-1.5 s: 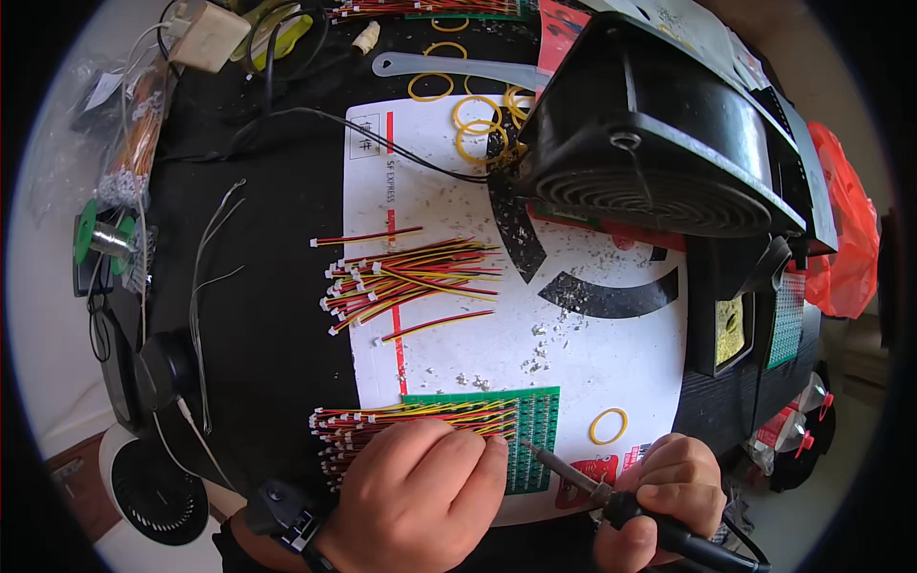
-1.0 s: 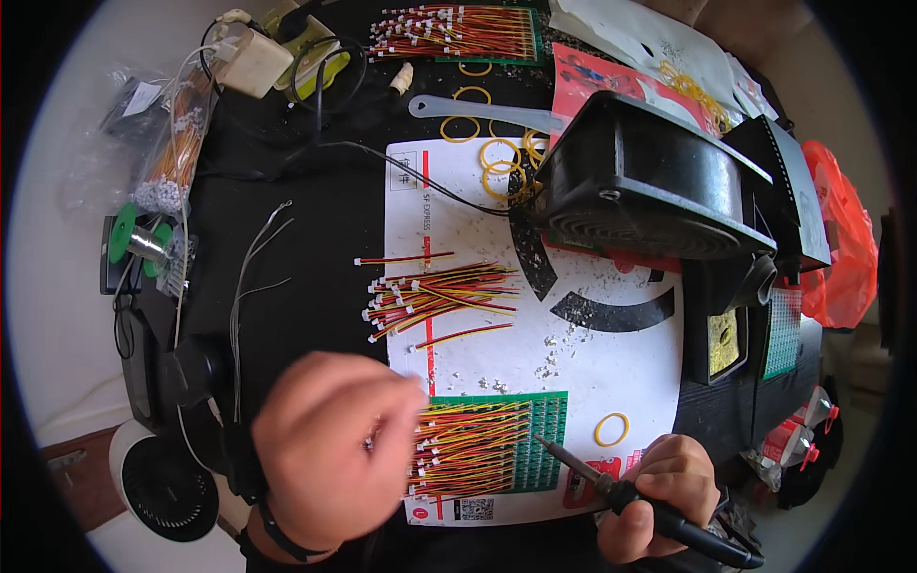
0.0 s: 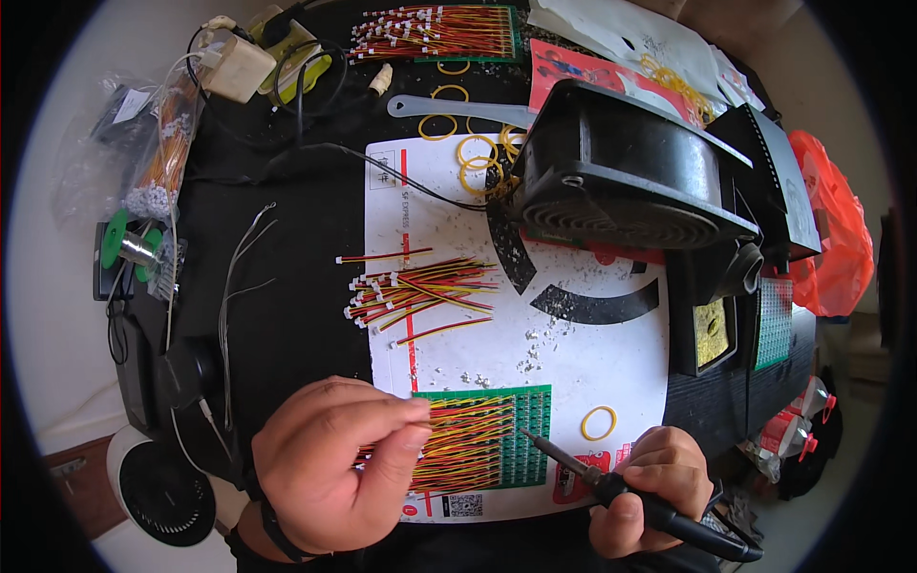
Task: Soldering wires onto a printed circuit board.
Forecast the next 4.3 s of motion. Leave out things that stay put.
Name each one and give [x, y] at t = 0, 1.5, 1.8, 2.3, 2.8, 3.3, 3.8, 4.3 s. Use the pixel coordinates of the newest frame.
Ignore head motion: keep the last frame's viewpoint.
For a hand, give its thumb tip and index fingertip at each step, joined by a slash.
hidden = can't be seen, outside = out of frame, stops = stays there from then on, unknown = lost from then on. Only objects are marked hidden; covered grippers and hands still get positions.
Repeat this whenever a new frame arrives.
black soldering iron: [628, 499] [614, 499] [612, 498] [608, 497] [603, 495] [610, 498] [631, 513] [614, 503]
left hand: [408, 422]/[409, 411] [476, 468]/[498, 443] [470, 471]/[491, 444] [472, 468]/[493, 442] [469, 469]/[487, 447] [480, 471]/[496, 450] [493, 472]/[507, 456] [478, 469]/[494, 451]

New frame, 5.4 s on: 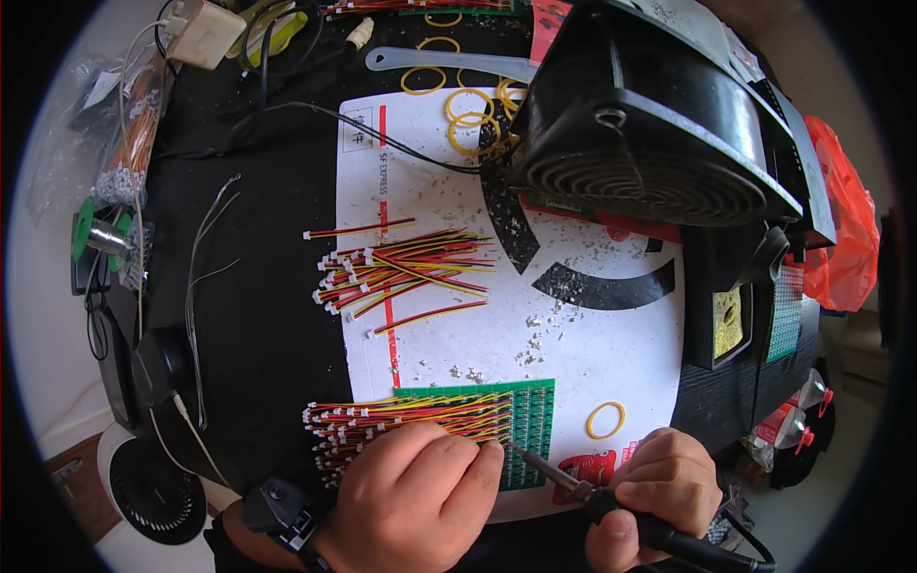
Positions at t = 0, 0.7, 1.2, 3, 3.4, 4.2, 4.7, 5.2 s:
black soldering iron: [622, 514] [644, 524] [630, 511] [645, 514] [649, 513] [644, 509] [638, 509] [627, 519]
red-black-yellow connector wire: [427, 312] [427, 312] [427, 312] [395, 349] [484, 486] [481, 481] [504, 470] hidden
left hand: [477, 471]/[494, 448] [486, 476]/[505, 451] [453, 478]/[471, 458] [340, 358]/[341, 351] [407, 473]/[418, 478] [452, 474]/[480, 473] [479, 477]/[496, 470] [477, 474]/[495, 458]
right hand: [604, 513]/[628, 491] [634, 530]/[660, 498] [577, 516]/[612, 491] [619, 510]/[643, 483] [627, 514]/[648, 485] [635, 510]/[652, 479] [618, 511]/[644, 482] [610, 517]/[635, 494]

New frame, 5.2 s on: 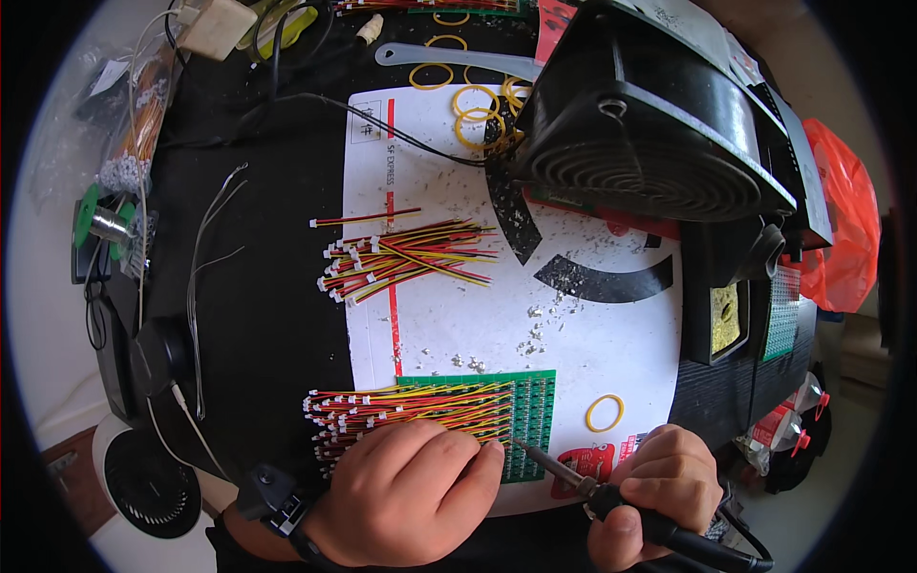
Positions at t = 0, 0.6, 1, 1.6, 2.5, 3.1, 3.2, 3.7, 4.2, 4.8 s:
black soldering iron: [626, 510] [617, 508] [632, 512] [622, 506] [606, 501] [615, 503] [615, 503] [613, 502] [620, 509] [615, 503]
green circuit board with wires: [476, 427] [476, 427] [476, 427] [462, 408] stops
left hand: [475, 466]/[494, 449] [468, 464]/[492, 443] [470, 465]/[490, 446] [459, 455]/[479, 440] unknown
right hand: [609, 508]/[634, 484] [599, 506]/[623, 484] [618, 519]/[640, 488] [603, 510]/[633, 479] [589, 503]/[618, 476] stops

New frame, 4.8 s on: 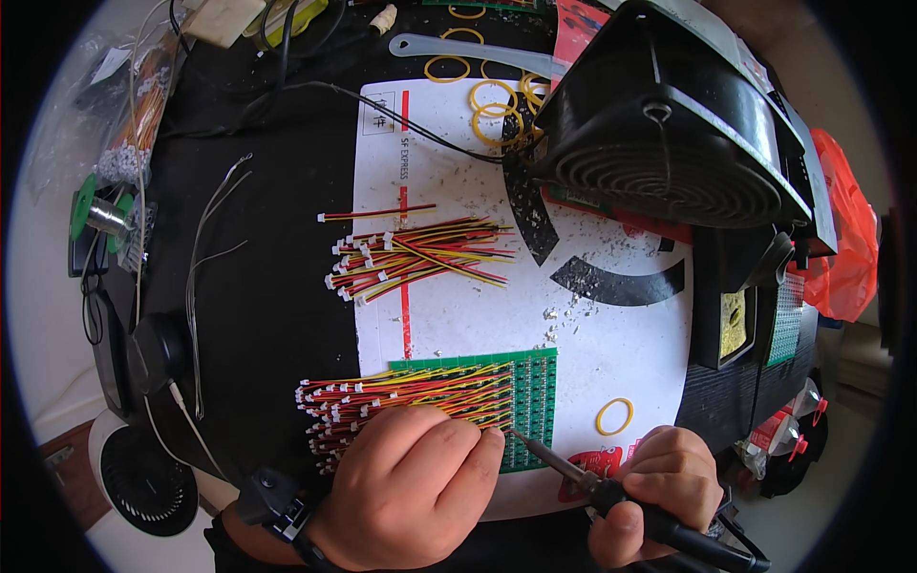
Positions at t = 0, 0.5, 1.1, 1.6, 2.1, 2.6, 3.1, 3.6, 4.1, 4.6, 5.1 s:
black soldering iron: [628, 507] [642, 509] [646, 504] [793, 450] [770, 380] [775, 406] [694, 503] [633, 523] [614, 519] [616, 517] [625, 521]
red-black-yellow connector wire: hidden hidden [390, 284] [348, 299] [356, 354] [367, 413] [482, 482] hidden hidden hidden hidden
left hand: [469, 454]/[488, 436] [469, 456]/[487, 436] [332, 305]/[332, 290] [287, 353]/[282, 347] [316, 344]/[324, 332] [360, 386]/[351, 388] [466, 477]/[474, 468] [467, 466]/[490, 456] [469, 465]/[491, 448] stops
right hand: [606, 508]/[636, 480] [625, 523]/[653, 484] [640, 516]/[660, 470] [767, 488]/[812, 447] [759, 358]/[790, 324] [744, 414]/[798, 391] [679, 555]/[720, 460] [612, 523]/[644, 495] [586, 529]/[620, 500] [587, 527]/[620, 496] [602, 532]/[632, 506]

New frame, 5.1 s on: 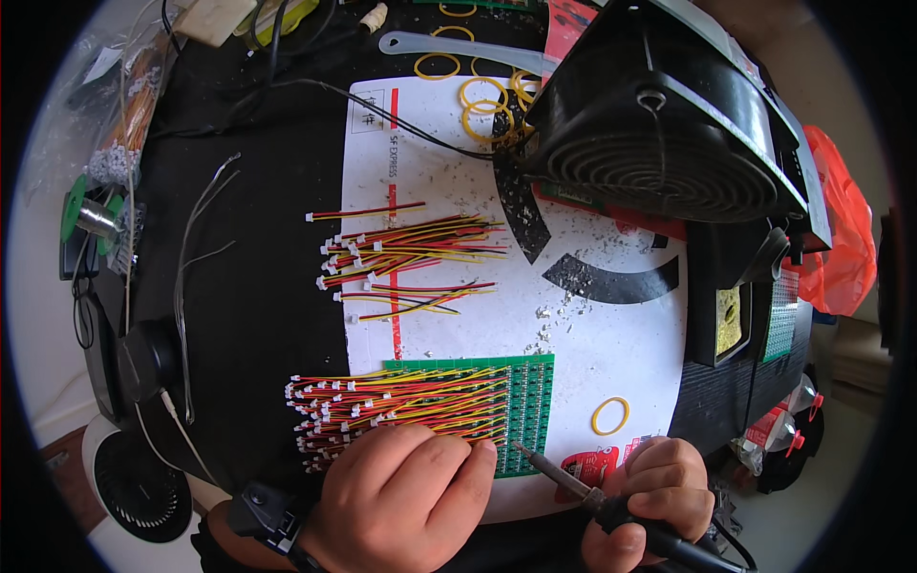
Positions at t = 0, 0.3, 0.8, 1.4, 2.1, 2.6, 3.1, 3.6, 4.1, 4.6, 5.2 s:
red-black-yellow connector wire: [367, 211] [367, 211] [367, 211] [367, 211] [367, 211] [367, 211] [367, 211] [375, 215] [304, 344] [454, 494] [488, 499]
left hand: [461, 468]/[487, 448] [465, 475]/[489, 462] [464, 470]/[487, 458] [470, 467]/[485, 458] [463, 469]/[486, 456] [461, 468]/[484, 453] [467, 482]/[489, 465] [297, 239]/[304, 201] [283, 385]/[274, 339] [420, 467]/[456, 469] [460, 489]/[492, 480]
right hand: [604, 534]/[633, 506] [602, 531]/[632, 503] [591, 527]/[623, 497] [590, 529]/[619, 498] [594, 528]/[623, 497] [598, 535]/[630, 505] [617, 522]/[645, 497] [610, 519]/[633, 488] [604, 516]/[632, 487] [609, 520]/[635, 490] [606, 531]/[640, 502]

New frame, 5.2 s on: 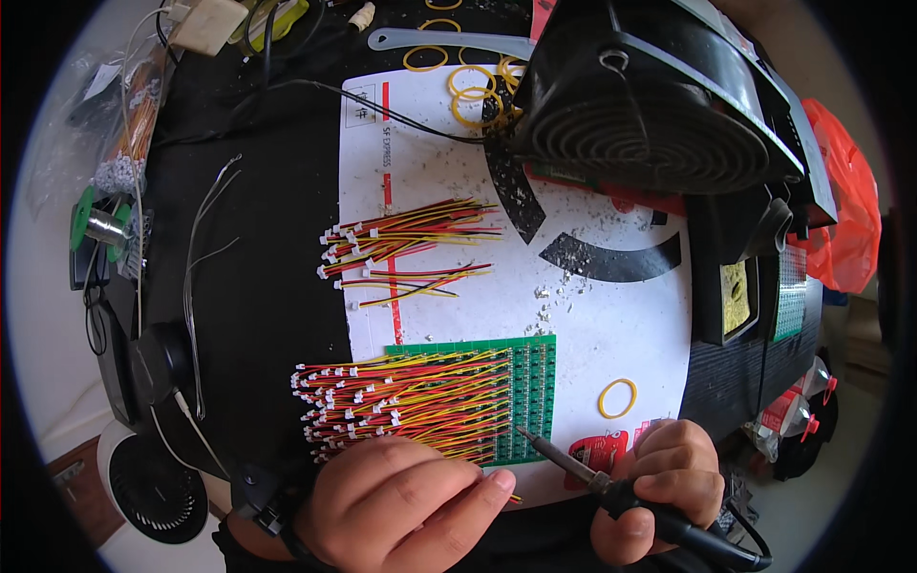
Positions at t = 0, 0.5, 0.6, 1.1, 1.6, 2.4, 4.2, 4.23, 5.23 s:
left hand: [465, 477]/[496, 466] [471, 465]/[496, 450] [473, 466]/[494, 447] [471, 464]/[492, 444] [471, 463]/[492, 444] [476, 465]/[494, 450] [387, 405]/[391, 387] [370, 381]/[372, 360] [444, 460]/[461, 454]
right hand: [613, 518]/[647, 486] [602, 517]/[632, 490] [599, 518]/[628, 491] unknown

